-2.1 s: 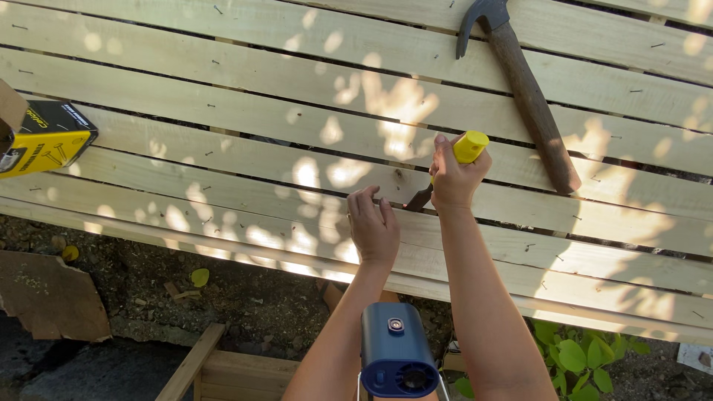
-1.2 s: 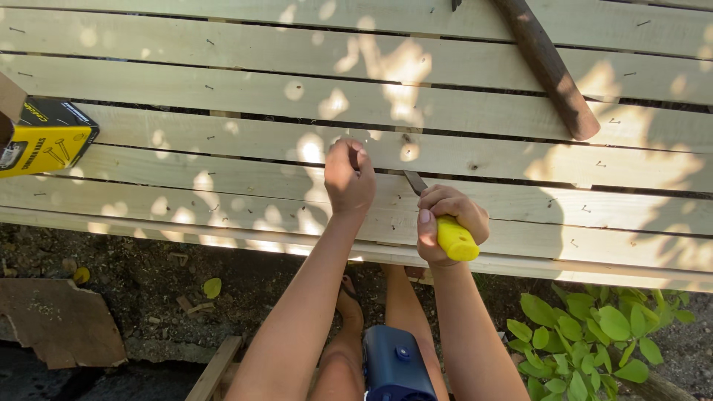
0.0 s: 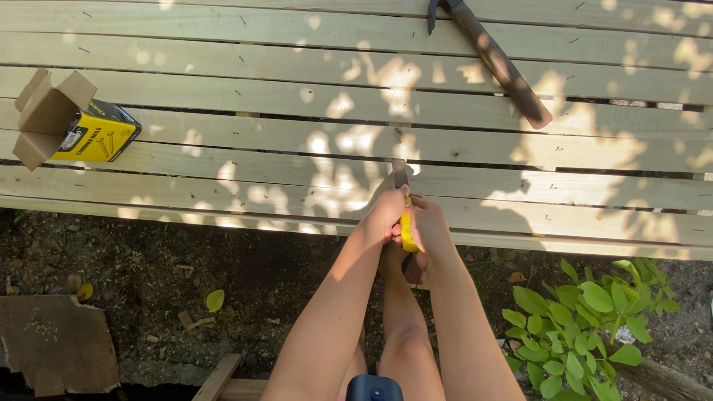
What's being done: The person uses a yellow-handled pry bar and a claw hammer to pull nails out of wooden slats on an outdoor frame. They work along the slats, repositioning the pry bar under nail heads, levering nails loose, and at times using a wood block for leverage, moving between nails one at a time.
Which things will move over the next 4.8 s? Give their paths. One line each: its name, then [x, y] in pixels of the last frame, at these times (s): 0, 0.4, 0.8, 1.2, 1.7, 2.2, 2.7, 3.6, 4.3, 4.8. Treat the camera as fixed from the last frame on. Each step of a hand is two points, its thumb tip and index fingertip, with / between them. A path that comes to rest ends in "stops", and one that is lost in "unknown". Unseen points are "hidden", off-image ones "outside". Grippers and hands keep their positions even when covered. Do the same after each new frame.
yellow-handled pry bar (chisel): [405, 207] [402, 204] [396, 209] [396, 203] [392, 210] [388, 211] [387, 201] stops
claw hammer with wooden handle: [491, 53] [491, 53] [491, 53] [491, 53] [491, 53] [491, 53] [491, 53] [464, 148] [458, 180] [458, 166]
left hand: [405, 186]/[411, 205] [403, 183]/[413, 195] [400, 192]/[406, 206] [398, 187]/[405, 202] [397, 192]/[403, 206] [391, 194]/[397, 205] [389, 187]/[398, 189] [389, 187]/[398, 191] [392, 179]/[400, 191] [391, 176]/[401, 186]
right hand: [405, 204]/[394, 205] [403, 204]/[391, 203] [400, 218]/[387, 209] [400, 206]/[387, 201] [397, 217]/[383, 206] [393, 215]/[389, 203] [425, 139]/[425, 139] [453, 170]/[452, 165] [437, 180]/[447, 172] [439, 162]/[451, 158]

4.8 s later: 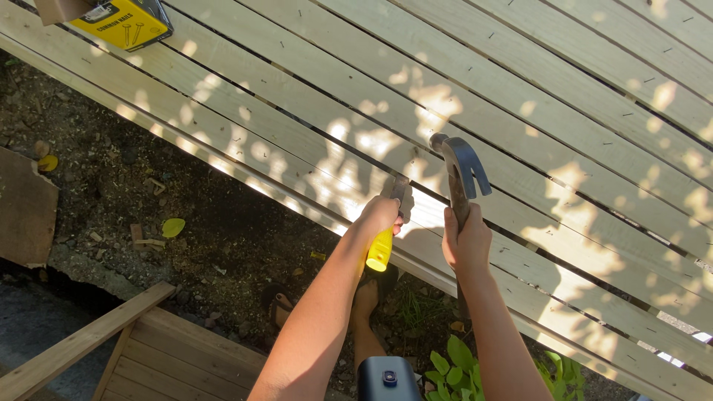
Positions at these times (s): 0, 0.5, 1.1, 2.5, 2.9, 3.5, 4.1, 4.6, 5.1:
yellow-handled pry bar (chisel): [387, 223] [377, 216] [364, 153] [356, 138] [345, 158] [347, 126] [352, 141] [429, 253] [416, 265]
claw hammer with wooden handle: [462, 223] [455, 227] [475, 179] [464, 229] [453, 226] [453, 227] [484, 203] stops
left hand: [396, 201]/[401, 214] [384, 200]/[389, 206] [369, 159]/[362, 146] [351, 159]/[336, 141] [343, 173]/[337, 169] [378, 208]/[376, 173] [339, 170]/[335, 166] [358, 223]/[363, 201] [363, 226]/[368, 206]
right hand: [446, 210]/[458, 211] [442, 208]/[452, 212] [455, 180]/[478, 171] [456, 209]/[452, 223] [441, 210]/[447, 221] [444, 210]/[451, 221] [462, 195]/[489, 184] [421, 263]/[413, 269] [424, 289]/[411, 264]

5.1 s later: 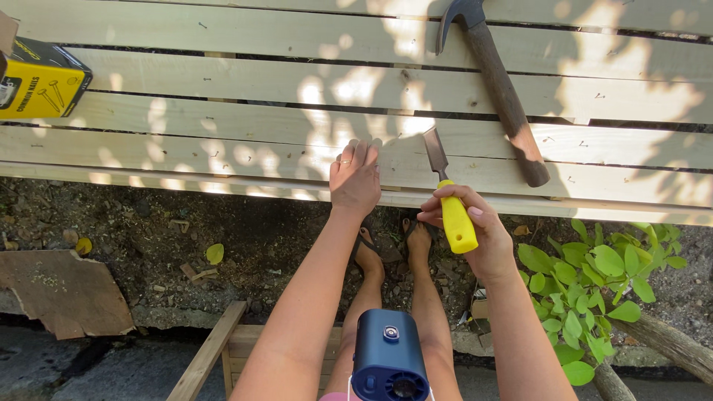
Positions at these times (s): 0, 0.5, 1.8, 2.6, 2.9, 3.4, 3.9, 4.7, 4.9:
yellow-handled pry bar (chisel): [446, 189] [491, 148] [496, 182] [454, 212] [451, 209] [449, 198] [445, 201] [437, 204] [437, 204]
claw hammer with wooden handle: [499, 87] [499, 87] [499, 87] [499, 87] [499, 87] [499, 87] [478, 67] [507, 146] [491, 160]
left hand: [376, 171]/[372, 148] [378, 160]/[374, 147] [447, 178]/[465, 186] [444, 185]/[459, 191] [439, 179]/[455, 186] [442, 170]/[452, 176] [443, 173]/[454, 182] [436, 176]/[447, 188] [437, 175]/[446, 189]
right hand: [465, 211]/[440, 189] [471, 146]/[482, 140] [477, 173]/[482, 168] [453, 217]/[449, 201] [447, 214]/[445, 197] [519, 147]/[506, 129] [465, 112]/[493, 65] [482, 150]/[488, 145] [469, 160]/[481, 164]

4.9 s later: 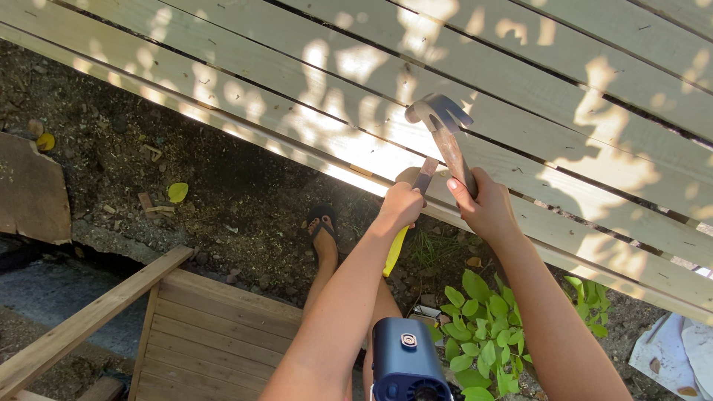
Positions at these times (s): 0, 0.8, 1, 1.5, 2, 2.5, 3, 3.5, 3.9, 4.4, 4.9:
yellow-handled pry bar (chisel): [409, 215] [406, 213] [407, 213] [402, 217] [316, 113] [326, 119] stops
claw hammer with wooden handle: [466, 184] [443, 170] [452, 173] [463, 164] [455, 159] [438, 184] [496, 120] [487, 123] stops
left hand: [418, 189]/[422, 206] [420, 190]/[424, 203] [419, 191]/[426, 204] [415, 196]/[420, 209] [328, 110]/[325, 90] [342, 133]/[353, 112] [354, 155]/[360, 131] [354, 157]/[358, 134] [354, 172]/[365, 145] [356, 172]/[364, 148] [359, 177]/[365, 155]
right hand: [450, 182]/[460, 190] [433, 172]/[451, 169] [441, 174]/[457, 169] [450, 162]/[466, 161] [445, 155]/[446, 168] [422, 186]/[435, 184] [478, 120]/[502, 109] [384, 178]/[400, 155] [396, 191]/[406, 160] [397, 197]/[409, 167] [399, 199]/[408, 173]

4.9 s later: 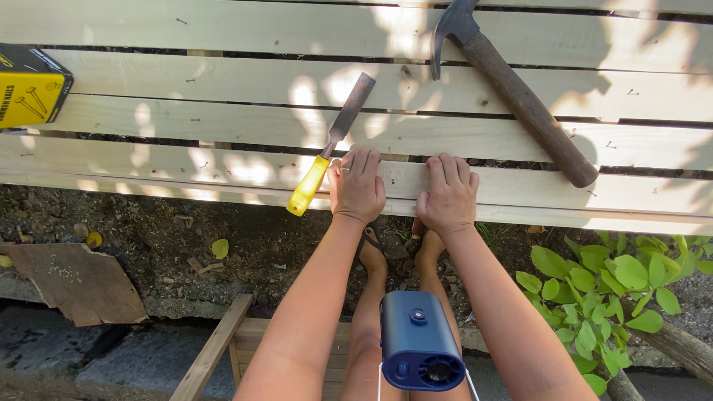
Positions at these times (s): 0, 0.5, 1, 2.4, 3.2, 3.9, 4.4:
left hand: [378, 181]/[377, 156] [378, 186]/[380, 157] [376, 188]/[380, 158] [379, 187]/[381, 141] [371, 171]/[368, 122] [368, 155]/[352, 137] [311, 157]/[283, 192]
right hand: [428, 192]/[430, 160] [429, 192]/[432, 158] [426, 195]/[430, 159] [423, 193]/[438, 148] [407, 112]/[386, 89] [406, 96]/[383, 76] [392, 87]/[371, 65]

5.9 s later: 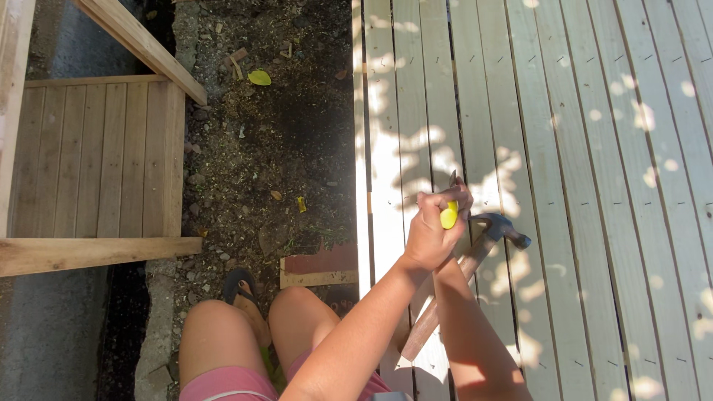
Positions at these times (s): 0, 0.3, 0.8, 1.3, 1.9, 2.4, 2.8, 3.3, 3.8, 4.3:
yellow-handled pry bar (chisel): [450, 202] [471, 201] [447, 190] [435, 181] [439, 185] [438, 182] [441, 182] [454, 189] [459, 199] [464, 204]
claw hammer with wooden handle: [455, 284] [455, 284] [455, 284] [455, 284] [484, 303] [506, 300] [516, 293] [524, 287] [519, 294] [535, 304]
left hand: [465, 215]/[454, 196] [414, 212]/[386, 194] [410, 236]/[355, 197] [457, 186]/[452, 169] [459, 188]/[458, 179] [452, 186]/[457, 176] [458, 183]/[459, 175] [475, 190]/[473, 180] [478, 207]/[486, 195] [486, 208]/[489, 199]
right hand: [430, 198]/[457, 183] [450, 183]/[445, 184] [426, 179]/[419, 183] [414, 185]/[415, 175] [471, 253]/[472, 261] [493, 224]/[488, 242] [524, 227]/[511, 239] [539, 233]/[520, 241] [519, 244]/[511, 255] [525, 287]/[533, 279]

